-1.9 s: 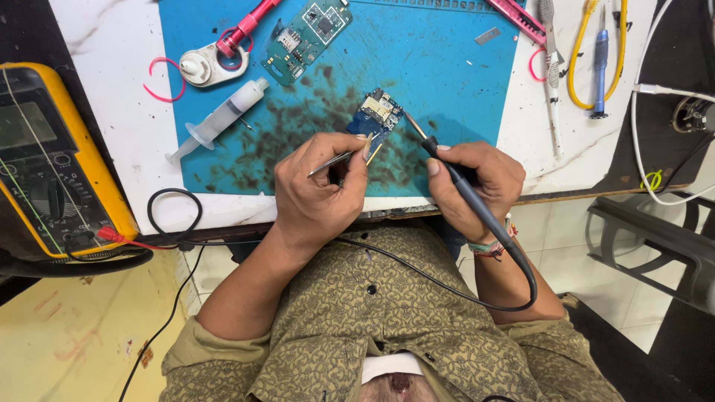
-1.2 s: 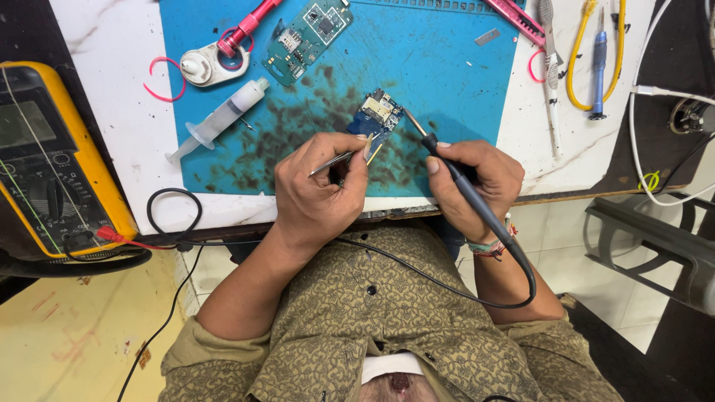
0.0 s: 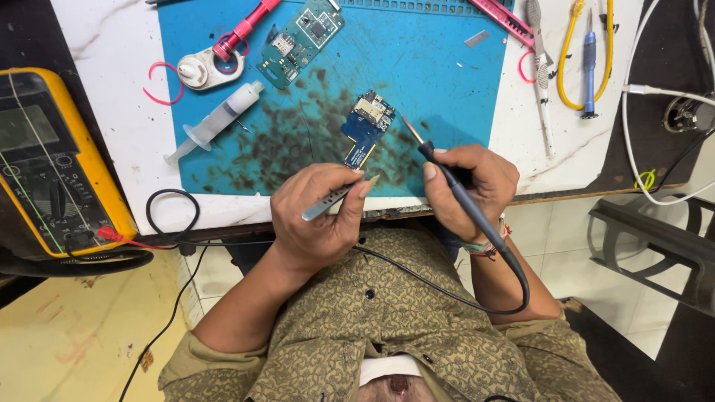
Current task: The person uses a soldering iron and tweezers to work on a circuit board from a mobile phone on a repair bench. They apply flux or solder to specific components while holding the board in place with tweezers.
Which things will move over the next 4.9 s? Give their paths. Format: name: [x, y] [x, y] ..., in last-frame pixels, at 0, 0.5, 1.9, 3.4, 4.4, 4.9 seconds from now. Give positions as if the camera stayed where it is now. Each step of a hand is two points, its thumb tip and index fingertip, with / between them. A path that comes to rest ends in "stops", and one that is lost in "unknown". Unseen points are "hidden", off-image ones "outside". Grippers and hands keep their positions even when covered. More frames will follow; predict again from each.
soldering iron: [458, 190] [449, 197] [449, 195] [456, 193] [446, 197] [443, 200]
curved metal tweezers: [334, 198] [335, 189] [332, 181] [310, 192] [324, 169] [322, 168]
blue phone circuit board: [365, 126] [365, 126] [365, 125] [365, 127] [357, 117] [352, 120]
left hand: [368, 181]/[352, 175] [365, 175]/[353, 171] [363, 168]/[350, 165] [333, 178]/[331, 187] [343, 162]/[337, 154] [354, 155]/[346, 144]
right hand: [433, 161]/[442, 154] [421, 171]/[431, 164] [422, 168]/[432, 163] [434, 166]/[446, 158] [423, 173]/[433, 169] [420, 174]/[430, 171]

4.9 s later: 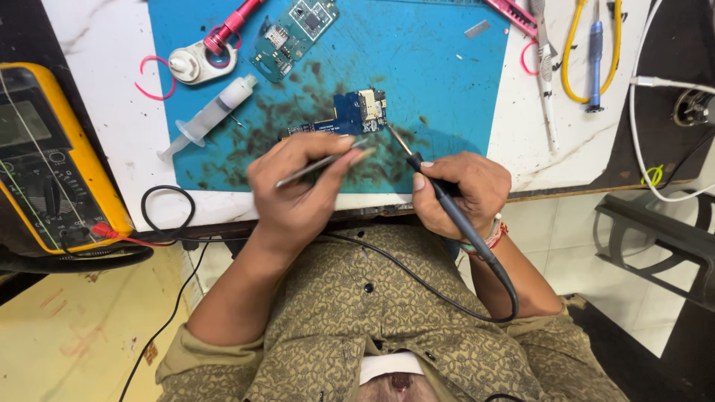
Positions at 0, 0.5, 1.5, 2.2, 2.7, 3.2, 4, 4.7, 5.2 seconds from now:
curved metal tweezers: [321, 164] [339, 137] [343, 137] [339, 138] [339, 138] [340, 138] [343, 136] [335, 140] [335, 140]
left hand: [353, 151]/[345, 140] [371, 126]/[364, 121] [375, 126]/[369, 121] [371, 128]/[365, 125] stops

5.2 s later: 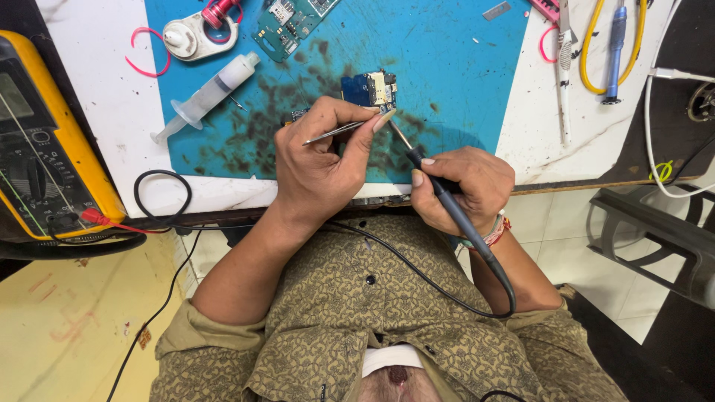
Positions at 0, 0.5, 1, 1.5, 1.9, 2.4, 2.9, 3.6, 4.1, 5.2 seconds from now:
soldering iron: [442, 193] [441, 193] [443, 193] [442, 192] [442, 192] [442, 192] [442, 192] [446, 196] [450, 190] [447, 175]
curved metal tweezers: [341, 130] [341, 129] [341, 130] [341, 131] [341, 130] [341, 130] [342, 129] [342, 129] [344, 126] [234, 246]
left hand: [378, 116]/[371, 113] [378, 115]/[370, 113] [378, 117]/[369, 114] [378, 117]/[370, 114] [378, 117]/[369, 114] [378, 117]/[369, 115] [377, 117]/[369, 114] [377, 117]/[369, 116] [381, 116]/[375, 109] [263, 241]/[254, 215]
right hand: [419, 166]/[430, 164] [418, 166]/[430, 164] [419, 166]/[433, 163] [419, 165]/[430, 163] [420, 165]/[431, 163] [418, 166]/[430, 161] [418, 166]/[429, 163] [423, 168]/[436, 169] [431, 161]/[442, 158] [384, 140]/[397, 121]

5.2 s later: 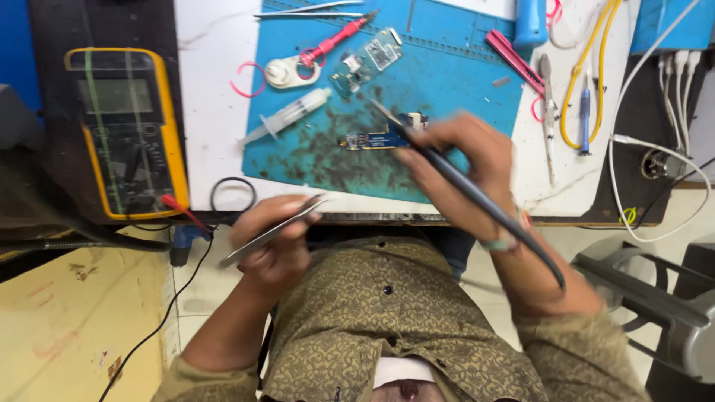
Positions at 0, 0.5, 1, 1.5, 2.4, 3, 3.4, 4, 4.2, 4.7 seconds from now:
curved metal tweezers: [274, 230] [278, 284] [300, 250] [450, 194] [475, 151] [468, 150] [468, 147] stops
clear plastic flux syringe: [287, 115] [287, 115] [287, 115] [287, 115] [386, 116] stops
left hand: [299, 227]/[293, 205] [303, 283]/[300, 258] [335, 236]/[331, 233] [388, 208]/[371, 187] [374, 122]/[372, 98] [372, 118]/[370, 96] stops

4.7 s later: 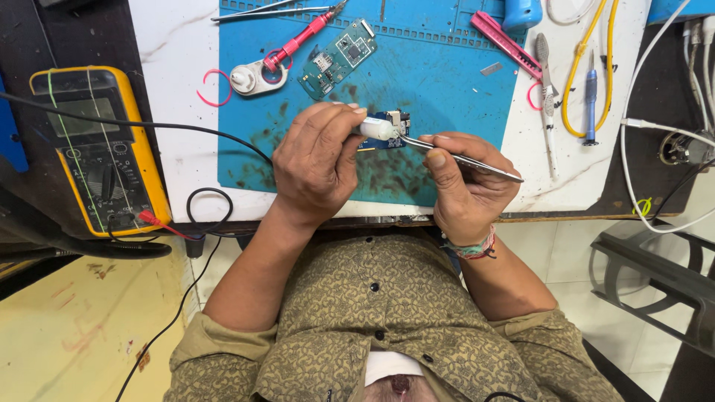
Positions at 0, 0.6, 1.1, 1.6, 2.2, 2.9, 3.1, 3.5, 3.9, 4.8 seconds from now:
curved metal tweezers: [461, 159] [466, 159] [464, 167] [454, 169] [452, 170] [455, 169] [453, 171] [453, 175] [438, 183] [437, 178]
clear plastic flux syringe: [374, 128] [375, 124] [262, 47] stops
left hand: [361, 131]/[360, 113] [358, 127]/[356, 106] [351, 123]/[345, 96] [387, 170]/[383, 148] stops
right hand: [436, 153]/[442, 141] [443, 154]/[449, 142] [442, 163]/[449, 147] [442, 164]/[445, 151] [437, 161]/[441, 155] [440, 161]/[441, 154] [439, 162]/[441, 157] [439, 168]/[443, 158] [430, 175]/[437, 169] [430, 172]/[435, 168]

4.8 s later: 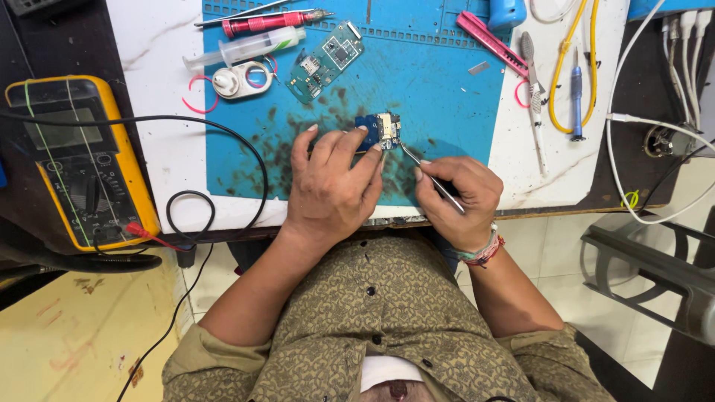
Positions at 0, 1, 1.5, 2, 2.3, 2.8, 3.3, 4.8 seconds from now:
soldering iron: hidden hidden hidden [271, 26] [557, 116] [464, 202] [467, 205] [452, 208]
curved metal tweezers: [431, 179] [387, 229] [282, 277] [197, 279] [318, 196] [357, 153] [348, 182] [363, 156]
blue phone circuit board: [370, 133] [381, 149] [381, 149] [381, 149] [381, 149] [382, 126] [378, 136] [374, 130]
left hand: [378, 169]/[376, 148] [370, 197]/[385, 178] [331, 257]/[308, 242] [227, 253]/[197, 247] [353, 186]/[345, 171] [387, 150]/[387, 140] [381, 178]/[382, 161] [364, 160]/[369, 145]
right hand: [424, 173]/[428, 169] [389, 224]/[394, 205] unknown

